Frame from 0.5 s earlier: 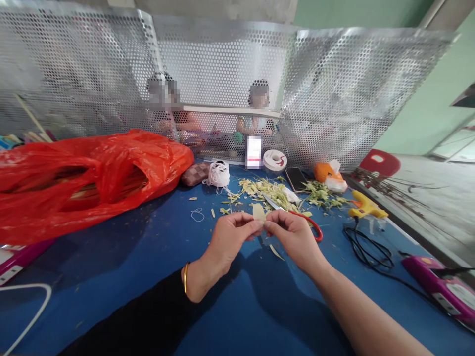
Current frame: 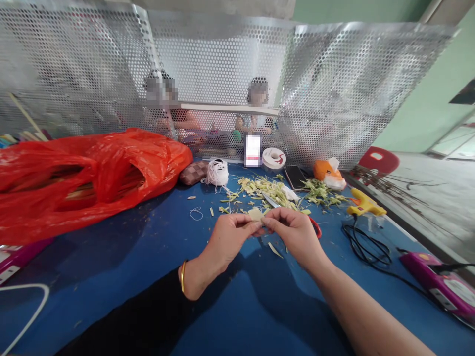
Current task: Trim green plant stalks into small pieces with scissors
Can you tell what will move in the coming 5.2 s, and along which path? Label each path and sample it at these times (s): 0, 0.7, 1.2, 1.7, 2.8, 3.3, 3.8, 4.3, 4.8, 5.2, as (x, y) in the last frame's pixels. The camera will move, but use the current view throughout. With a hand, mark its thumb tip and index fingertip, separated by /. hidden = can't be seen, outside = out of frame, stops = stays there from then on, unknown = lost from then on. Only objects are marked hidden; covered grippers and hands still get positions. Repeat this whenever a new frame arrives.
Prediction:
right hand: (263, 218)/(265, 226) (264, 221)/(260, 225) (263, 221)/(260, 226) (265, 219)/(263, 227) (261, 222)/(270, 219) (262, 223)/(258, 224) (262, 223)/(259, 227) (264, 222)/(263, 228) (263, 221)/(265, 226) (264, 221)/(270, 213)

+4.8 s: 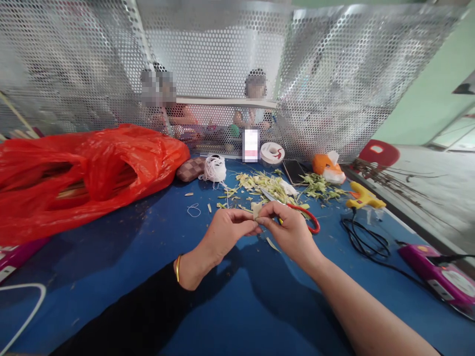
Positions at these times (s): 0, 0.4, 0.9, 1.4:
left hand: (261, 225)/(263, 226) (264, 223)/(265, 224) (255, 216)/(255, 222) (256, 217)/(256, 220)
right hand: (260, 217)/(262, 222) (261, 216)/(267, 208) (261, 216)/(257, 219) (262, 215)/(261, 222)

